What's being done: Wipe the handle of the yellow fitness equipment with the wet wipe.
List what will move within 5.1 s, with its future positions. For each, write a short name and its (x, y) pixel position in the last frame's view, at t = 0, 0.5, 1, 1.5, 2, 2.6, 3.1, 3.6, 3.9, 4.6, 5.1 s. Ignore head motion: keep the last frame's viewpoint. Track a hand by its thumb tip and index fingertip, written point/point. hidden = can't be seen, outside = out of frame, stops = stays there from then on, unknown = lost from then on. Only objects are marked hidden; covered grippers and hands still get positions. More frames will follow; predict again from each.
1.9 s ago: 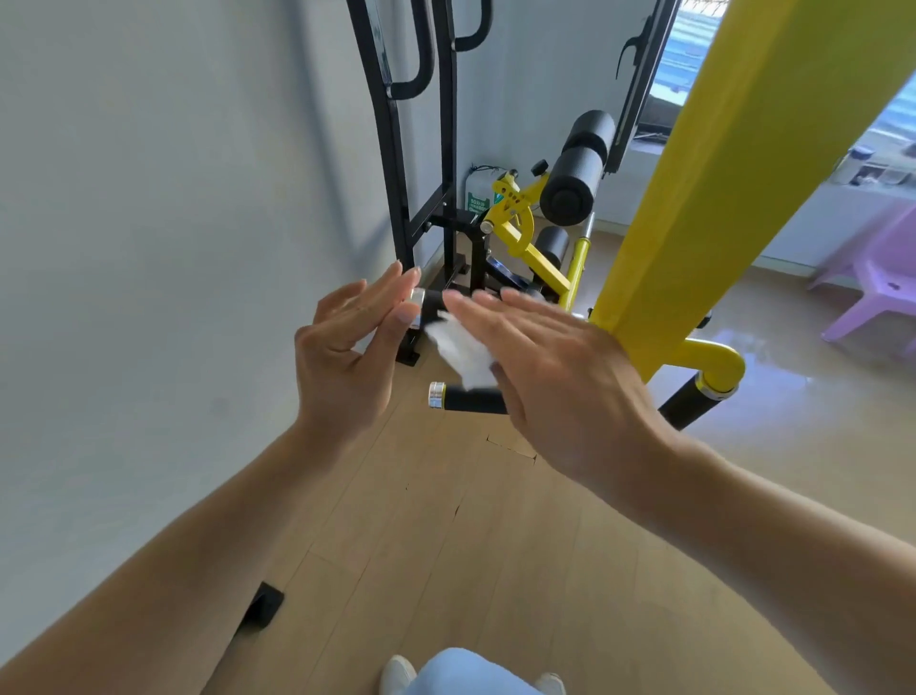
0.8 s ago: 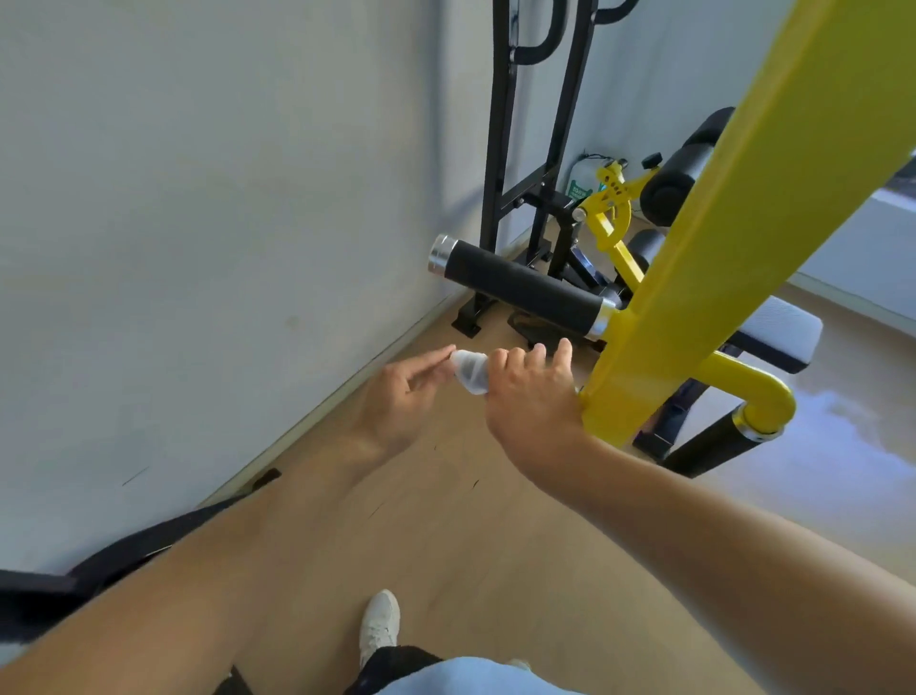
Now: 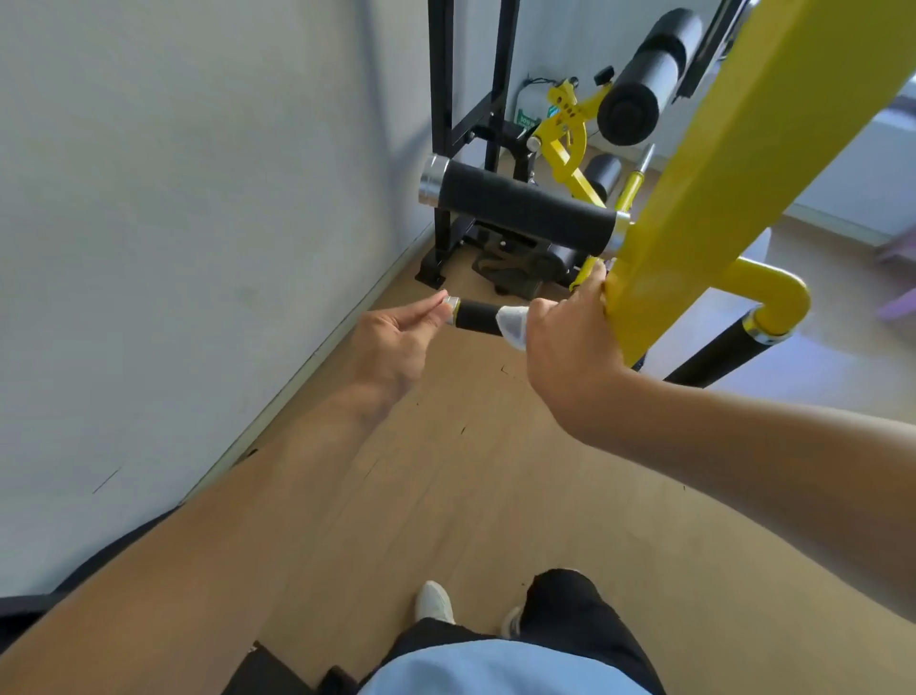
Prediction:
white wet wipe: (514, 325) (502, 328) (449, 326) (494, 335) (510, 335) (522, 330) (506, 324) (499, 319) (436, 316) (496, 443) outside
left hand: (448, 304)/(448, 293) (451, 306)/(450, 284) (431, 321)/(439, 301) (430, 323)/(441, 304) (431, 317)/(441, 300) (442, 307)/(451, 294) (440, 307)/(446, 289) (440, 307)/(448, 287) (437, 303)/(448, 285) (439, 336)/(426, 310) outside
right hand: (553, 337)/(569, 318) (538, 340)/(551, 306) (453, 337)/(477, 327) (510, 342)/(530, 327) (536, 357)/(547, 319) (573, 360)/(570, 320) (533, 338)/(553, 318) (526, 335)/(543, 314) (447, 318)/(459, 303) (509, 436)/(502, 430) outside/(596, 684)

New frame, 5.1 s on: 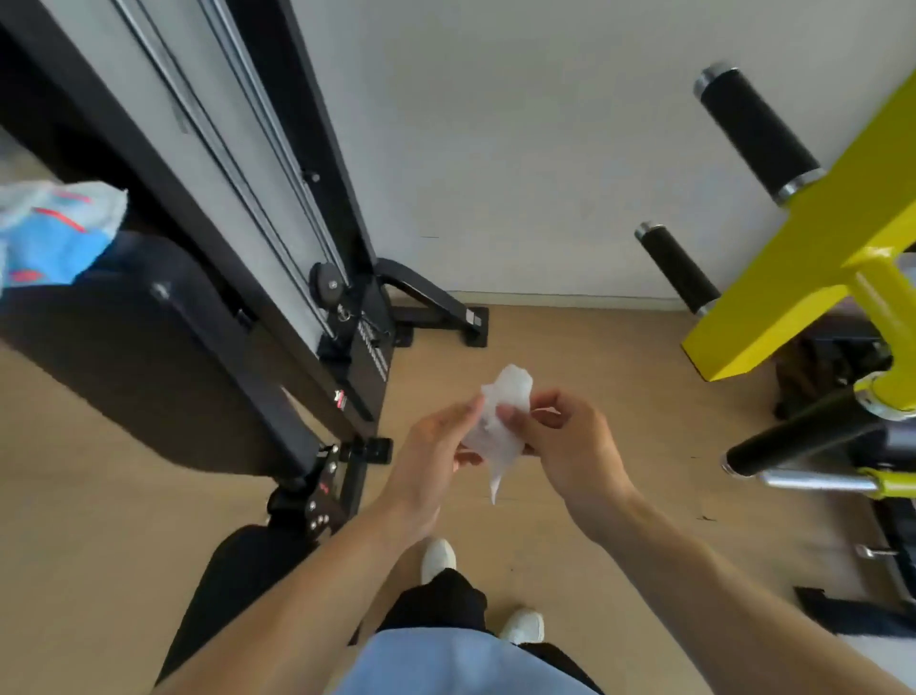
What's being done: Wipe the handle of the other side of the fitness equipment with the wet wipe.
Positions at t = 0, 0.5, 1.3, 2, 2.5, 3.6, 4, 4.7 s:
white wet wipe: (499, 423) (321, 652) outside outside outside outside outside outside
left hand: (490, 394)/(506, 427) (286, 631)/(308, 635) outside outside outside outside outside outside
right hand: (501, 406)/(510, 415) (324, 611)/(332, 621) outside outside outside outside outside outside

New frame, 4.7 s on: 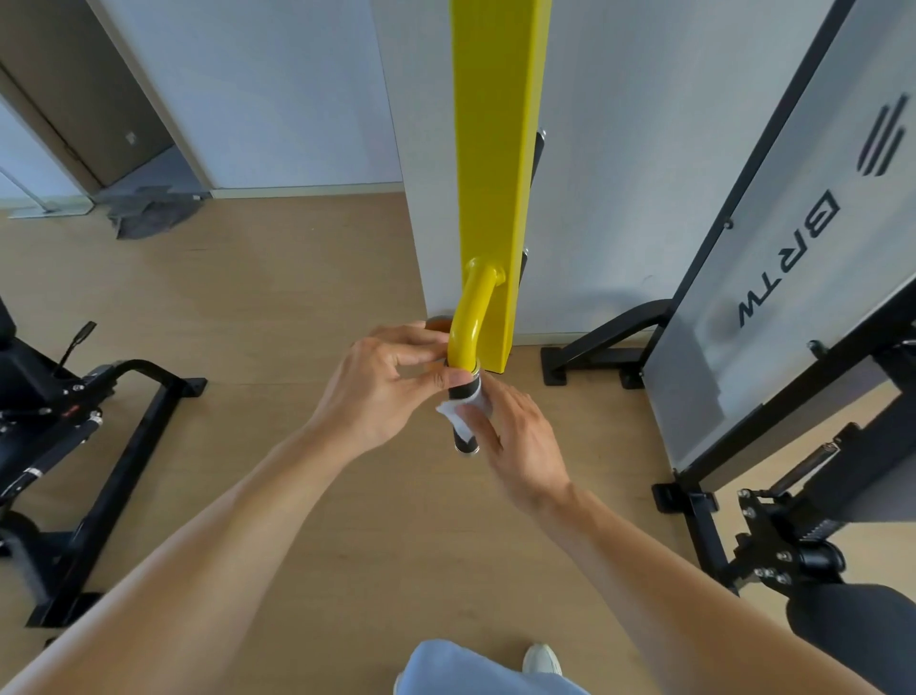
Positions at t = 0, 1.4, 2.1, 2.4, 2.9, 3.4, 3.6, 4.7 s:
white wet wipe: (461, 411) (470, 409) (459, 404) (460, 433) (457, 420) (471, 400) (469, 431) (392, 435)
left hand: (470, 371)/(474, 351) (480, 372)/(485, 356) (474, 366)/(473, 350) (473, 363)/(474, 350) (472, 366)/(472, 347) (479, 369)/(477, 349) (483, 368)/(479, 346) (447, 346)/(457, 329)
right hand: (466, 399)/(457, 386) (455, 398)/(466, 395) (455, 389)/(463, 388) (453, 428)/(465, 427) (450, 405)/(463, 401) (462, 383)/(469, 373) (454, 430)/(472, 421) (409, 403)/(394, 407)

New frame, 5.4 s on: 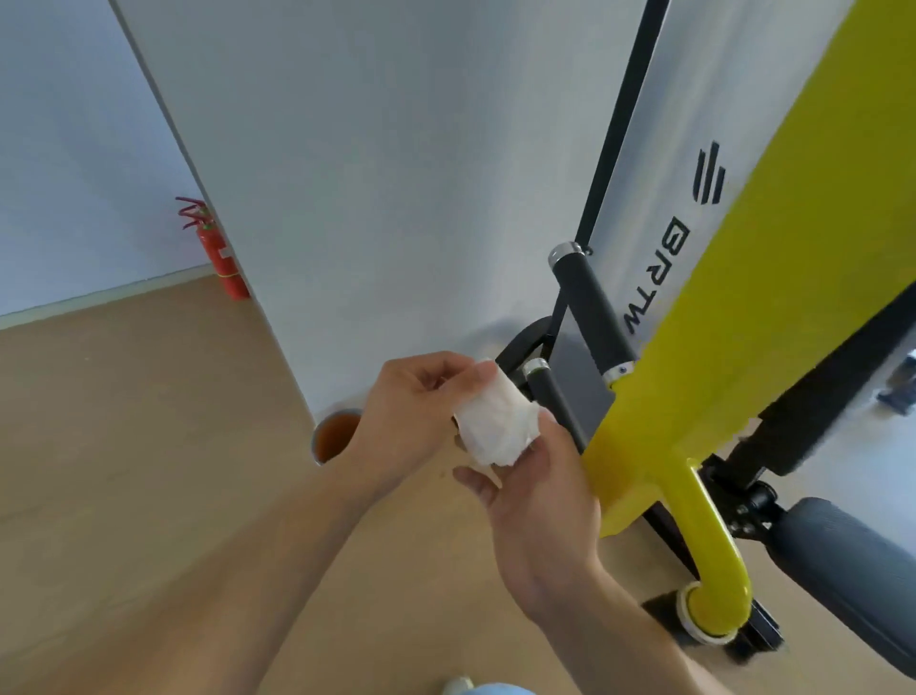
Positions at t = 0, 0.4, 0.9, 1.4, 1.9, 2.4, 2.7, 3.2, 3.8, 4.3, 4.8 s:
white wet wipe: (495, 420) (517, 303) (566, 289) (586, 297) (591, 295) (593, 298) (619, 341) (595, 296) (588, 279) (574, 296) (578, 284)
left hand: (489, 364)/(496, 383) (526, 265)/(534, 272) (570, 243)/(585, 247) (571, 245)/(588, 244) (576, 246)/(586, 248) (578, 248)/(582, 250) (579, 248)/(584, 253) (575, 247)/(589, 240) (579, 242)/(593, 243) (570, 248)/(586, 249) (569, 247)/(585, 246)
right hand: (537, 411)/(491, 402) (534, 309)/(516, 285) (519, 295)/(610, 280) (558, 298)/(593, 301) (575, 302)/(623, 281) (574, 294)/(619, 293) (589, 339)/(644, 354) (545, 289)/(606, 295) (553, 271)/(605, 274) (554, 285)/(605, 281) (553, 281)/(598, 280)

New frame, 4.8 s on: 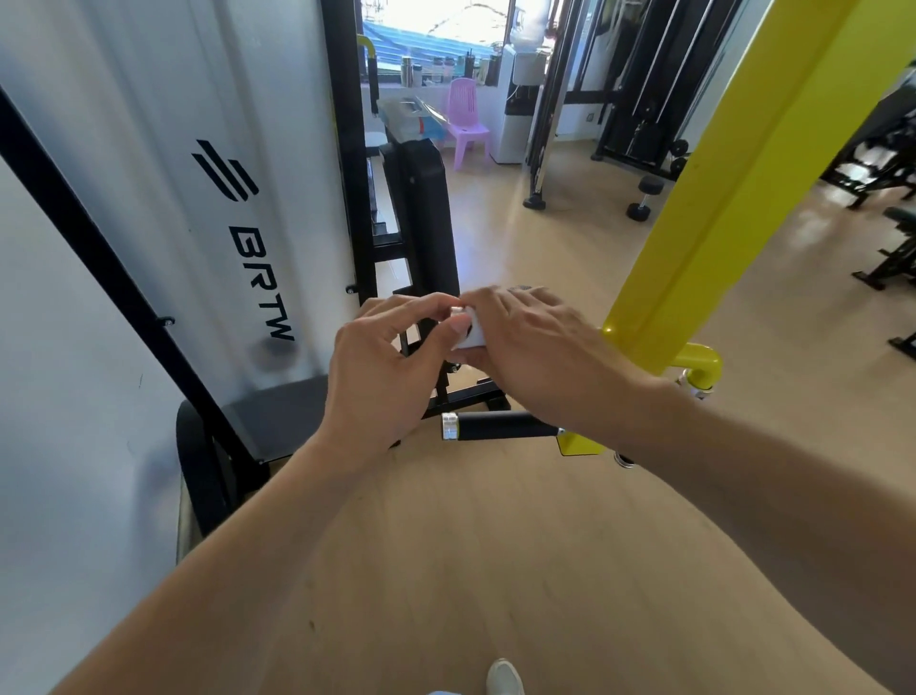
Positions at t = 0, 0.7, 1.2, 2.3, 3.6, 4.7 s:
white wet wipe: (471, 330) (495, 327) (493, 328) (507, 410) (475, 433) (518, 427)
left hand: (459, 312)/(462, 298) (464, 305)/(471, 298) (469, 305)/(476, 300) (440, 399)/(424, 383) (455, 428)/(454, 408) (455, 424)/(452, 402)
right hand: (455, 350)/(473, 312) (507, 336)/(515, 315) (498, 339)/(516, 313) (504, 394)/(499, 396) (473, 434)/(463, 403) (530, 419)/(529, 388)

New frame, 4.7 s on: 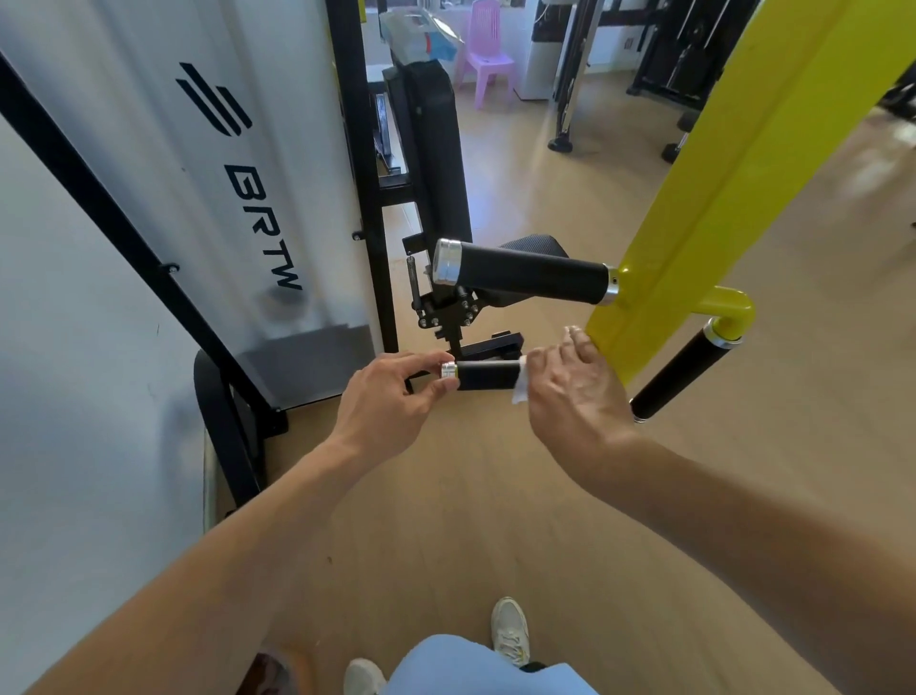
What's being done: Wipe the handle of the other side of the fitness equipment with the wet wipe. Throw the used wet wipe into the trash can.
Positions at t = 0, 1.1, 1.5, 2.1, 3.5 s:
white wet wipe: (521, 381) (451, 388) (499, 380) (448, 380) outside
left hand: (453, 376)/(451, 353) (451, 376)/(450, 352) (458, 378)/(456, 353) (447, 375)/(451, 352) outside
right hand: (534, 372)/(536, 340) (471, 379)/(470, 358) (521, 373)/(525, 359) (472, 375)/(467, 352) outside

